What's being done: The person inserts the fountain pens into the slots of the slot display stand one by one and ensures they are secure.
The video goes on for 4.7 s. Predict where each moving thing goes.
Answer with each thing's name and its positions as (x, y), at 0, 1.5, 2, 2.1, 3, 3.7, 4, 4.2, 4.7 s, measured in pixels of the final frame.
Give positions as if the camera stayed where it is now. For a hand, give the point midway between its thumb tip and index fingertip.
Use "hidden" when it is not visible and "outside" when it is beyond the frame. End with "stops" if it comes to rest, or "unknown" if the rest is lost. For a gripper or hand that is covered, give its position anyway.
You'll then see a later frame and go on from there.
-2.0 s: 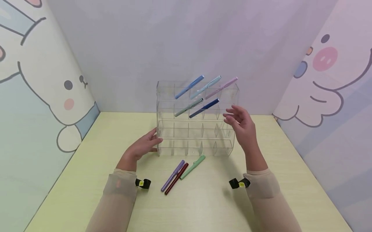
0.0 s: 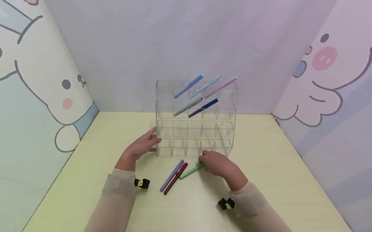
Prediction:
light green fountain pen: (194, 170) (196, 168) (197, 164) (198, 163) (212, 139) (228, 123) (233, 118) (235, 113) (238, 102)
right hand: (204, 170) (205, 165) (202, 157) (202, 156) (224, 130) (244, 116) (250, 112) (252, 107) (256, 95)

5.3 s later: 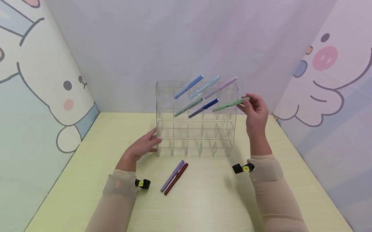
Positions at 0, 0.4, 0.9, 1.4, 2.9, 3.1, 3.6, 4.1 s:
light green fountain pen: (231, 104) (224, 107) (219, 108) stops
right hand: (247, 97) (238, 100) (232, 101) (235, 100) (212, 138) (201, 148) (187, 163) (184, 172)

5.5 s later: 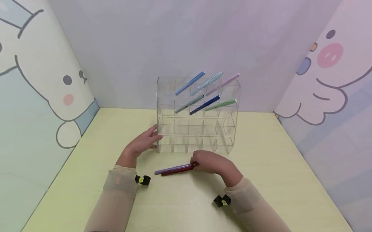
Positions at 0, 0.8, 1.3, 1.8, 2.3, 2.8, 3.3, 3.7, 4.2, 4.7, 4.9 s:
dark red fountain pen: (180, 170) (183, 167) (184, 155) (189, 144) (196, 131) (204, 120) (199, 123) (193, 124) (189, 124) stops
right hand: (193, 170) (188, 158) (193, 146) (200, 140) (211, 127) (215, 120) (211, 120) (204, 120) (198, 119) (195, 120) (195, 120)

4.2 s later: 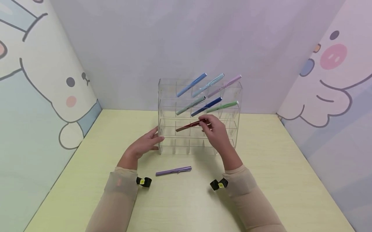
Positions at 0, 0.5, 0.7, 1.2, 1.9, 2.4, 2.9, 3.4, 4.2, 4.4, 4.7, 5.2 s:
purple fountain pen: (174, 171) (174, 171) (174, 171) (174, 171) (174, 171) (174, 171) (175, 170) (187, 159) (219, 117) (217, 118) (211, 122) (204, 125)
right hand: (200, 121) (196, 121) (196, 122) (204, 118) (197, 150) (185, 172) (189, 171) (190, 152) (231, 108) (228, 110) (221, 113) (214, 117)

